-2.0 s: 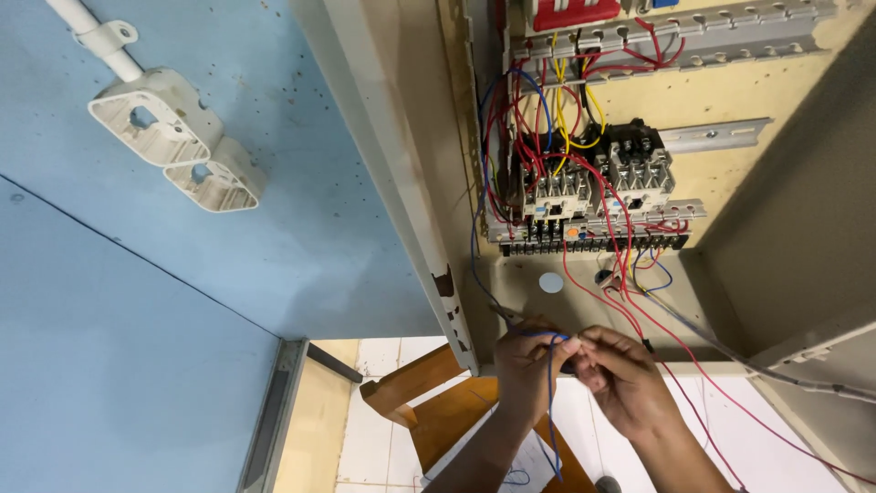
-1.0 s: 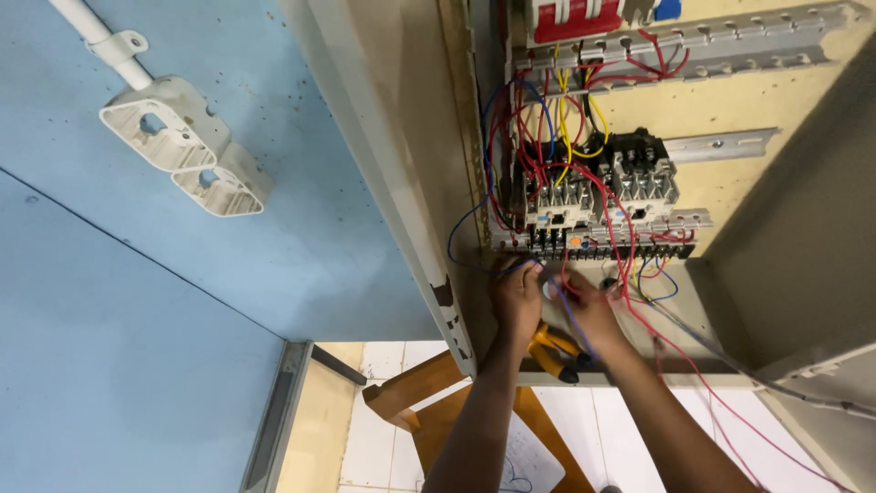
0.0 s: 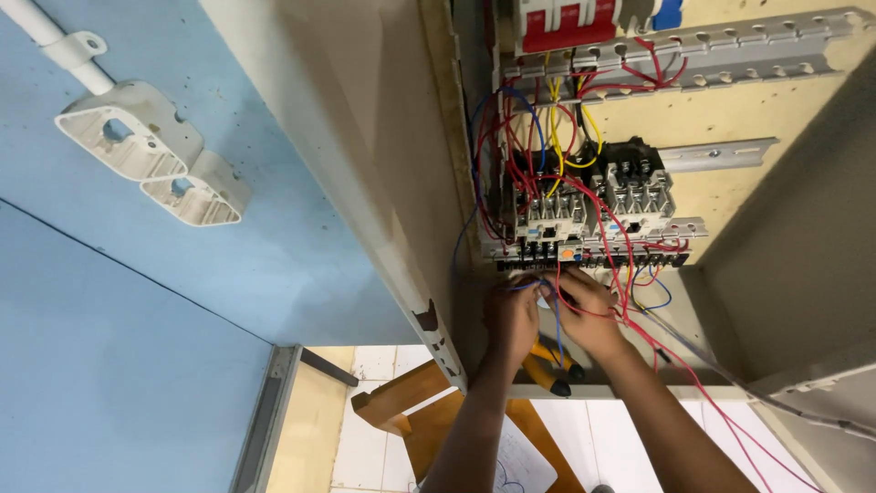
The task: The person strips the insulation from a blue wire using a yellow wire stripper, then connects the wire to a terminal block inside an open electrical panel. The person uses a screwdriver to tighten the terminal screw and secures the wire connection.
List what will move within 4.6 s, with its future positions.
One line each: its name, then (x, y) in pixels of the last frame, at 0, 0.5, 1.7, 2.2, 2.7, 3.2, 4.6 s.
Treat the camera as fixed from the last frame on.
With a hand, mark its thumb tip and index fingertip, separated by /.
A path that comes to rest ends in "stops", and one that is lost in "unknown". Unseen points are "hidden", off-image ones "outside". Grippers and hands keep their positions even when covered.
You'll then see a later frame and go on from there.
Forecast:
blue wire: (537, 282) (537, 288) (509, 262) (513, 261) (514, 270) (522, 268) (511, 260)
left hand: (538, 291)/(542, 295) (547, 302)/(544, 300) (527, 272)/(526, 269) (537, 264)/(533, 271) (537, 270)/(535, 274) (537, 268)/(531, 271) (523, 255)/(521, 269)
right hand: (540, 287)/(537, 279) (541, 291)/(540, 294) (553, 283)/(549, 280) (533, 269)/(537, 275) (546, 278)/(545, 283) (537, 282)/(537, 279) (546, 267)/(547, 261)

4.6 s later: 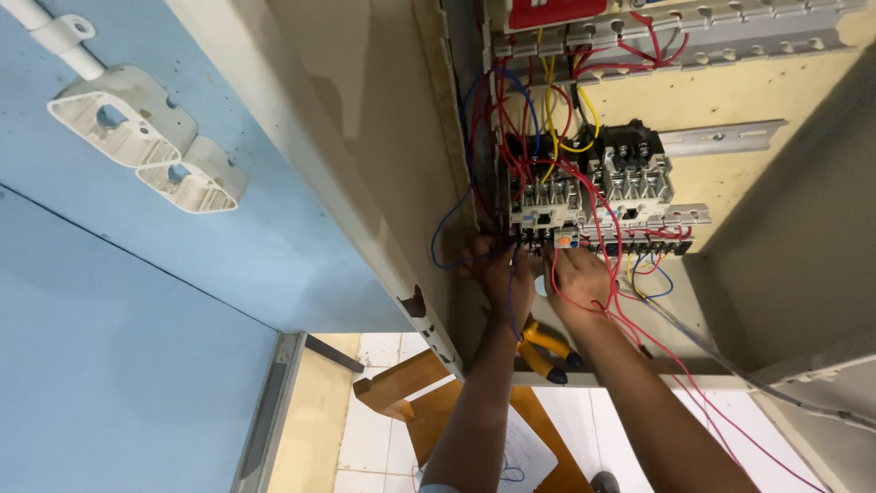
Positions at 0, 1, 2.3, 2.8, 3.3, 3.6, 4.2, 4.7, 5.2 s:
left hand: (524, 243)/(522, 257) (524, 248)/(520, 264) (521, 248)/(522, 248) (526, 256)/(522, 258) (525, 252)/(522, 258) (525, 252)/(521, 256) (525, 251)/(527, 250) (522, 237)/(520, 241) (455, 248)/(472, 247)
right hand: (548, 255)/(549, 249) (553, 256)/(552, 263) (547, 256)/(549, 264) (535, 257)/(541, 260) (536, 255)/(538, 262) (550, 257)/(545, 260) (551, 252)/(556, 267) (538, 259)/(548, 251) (532, 278)/(535, 253)

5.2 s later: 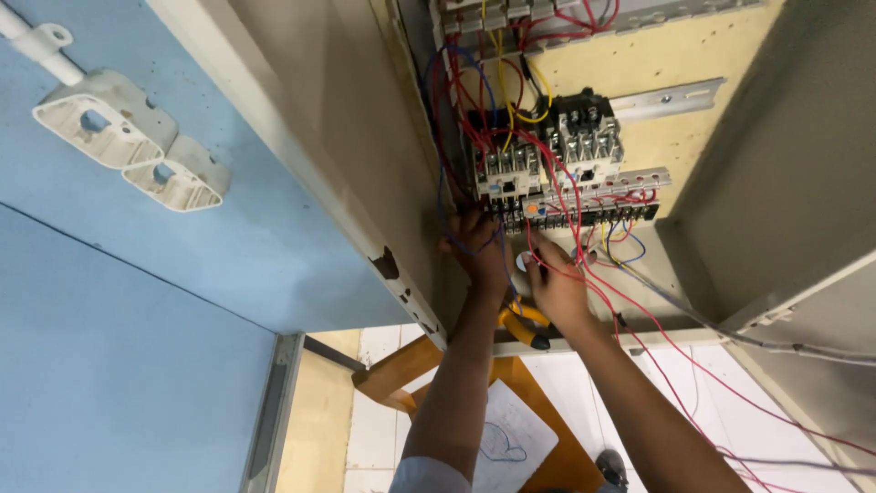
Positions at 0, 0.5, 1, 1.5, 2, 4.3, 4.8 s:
blue wire: (495, 233) (509, 231) (508, 235) (510, 232) (517, 229) (499, 257) (499, 257)
left hand: (451, 236)/(467, 234) (509, 226)/(505, 229) (504, 223)/(500, 238) (507, 219)/(502, 233) (511, 218)/(504, 232) (509, 355)/(496, 329) unknown
right hand: (526, 256)/(528, 232) (520, 250)/(516, 234) (527, 249)/(523, 239) (536, 248)/(534, 237) (532, 236)/(529, 230) unknown

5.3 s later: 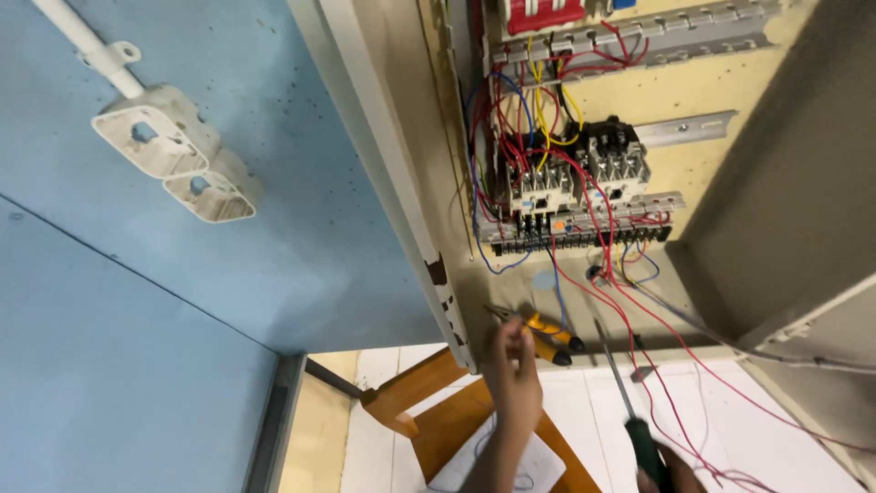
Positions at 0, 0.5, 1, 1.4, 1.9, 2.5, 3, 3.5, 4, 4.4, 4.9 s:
blue wire: (528, 252) (508, 266) (510, 253) (508, 242) (511, 237) (512, 230) (520, 235) (516, 231) (515, 232) (513, 235) (509, 240)
screwdriver with dark green handle: (635, 425) (584, 321) (616, 298) stops
left hand: (524, 335)/(523, 322) (504, 287)/(500, 276) (542, 258)/(524, 241) (518, 241)/(516, 239) (518, 239)/(520, 241) (513, 232)/(511, 232) (533, 236)/(525, 234) (521, 239)/(521, 240) (519, 243)/(519, 238) (517, 246)/(513, 242) (513, 242)/(508, 238)
right hand: (638, 468)/(645, 441) (613, 351)/(603, 327) (548, 290)/(564, 247) (553, 248)/(561, 247) (547, 251)/(551, 260) (541, 246)/(545, 252) (542, 239)/(553, 264) (538, 244)/(545, 257) (556, 248)/(558, 261) (554, 244)/(556, 257) (559, 254)/(558, 258)

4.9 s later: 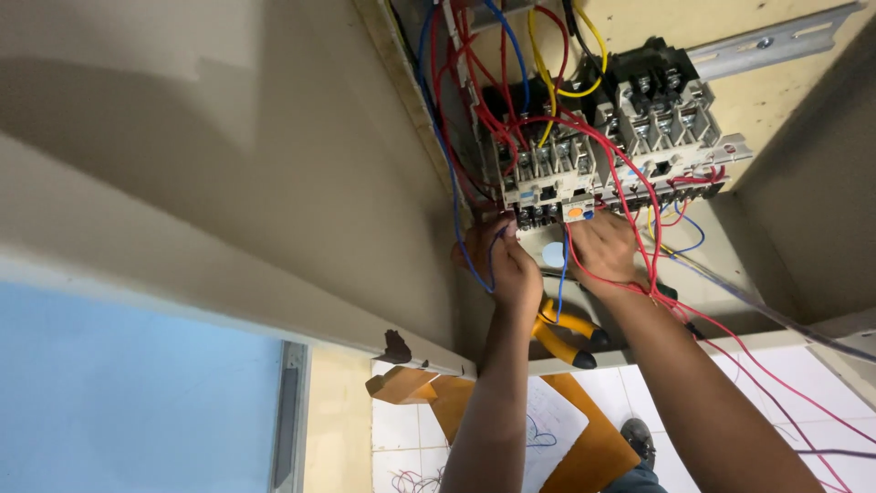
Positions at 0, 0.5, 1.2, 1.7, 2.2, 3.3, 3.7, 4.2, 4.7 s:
blue wire: (501, 233) (499, 231) (533, 227) (528, 229) (528, 230) (533, 239) (533, 237) (518, 237) (512, 234)
left hand: (509, 220)/(503, 212) (505, 215)/(509, 214) (511, 261)/(503, 254) (527, 232)/(523, 222) (536, 230)/(522, 224) (536, 227)/(535, 220) (532, 223)/(521, 223) (551, 231)/(544, 233) (554, 220)/(546, 233)
right hand: (568, 229)/(567, 232) (561, 222)/(562, 231) (565, 223)/(567, 228) (558, 224)/(559, 228) (555, 222)/(564, 242) (556, 223)/(552, 240) (556, 225)/(546, 242) (555, 230)/(562, 239) (566, 245)/(574, 229)

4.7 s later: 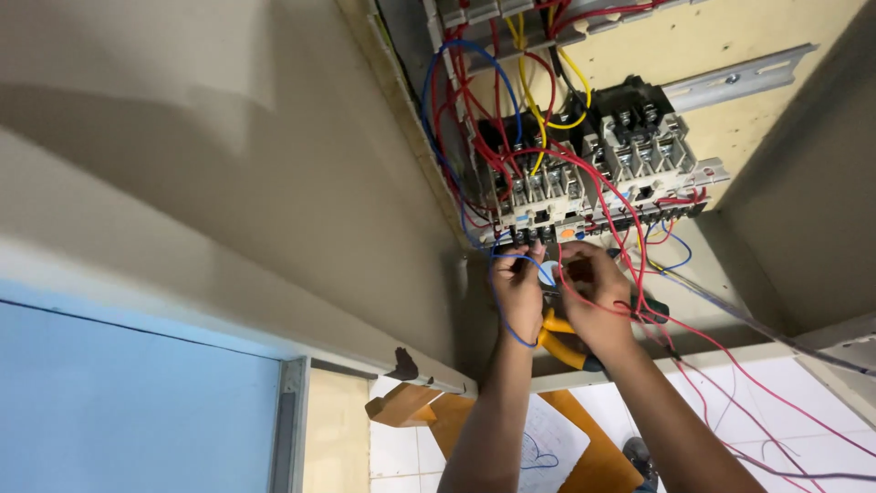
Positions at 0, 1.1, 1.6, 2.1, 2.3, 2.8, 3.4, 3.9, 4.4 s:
blue wire: (506, 256) (503, 253) (485, 271) (494, 270) (490, 277) (489, 273) (496, 272) stops
right hand: (558, 267)/(565, 252) (541, 322)/(565, 275) unknown

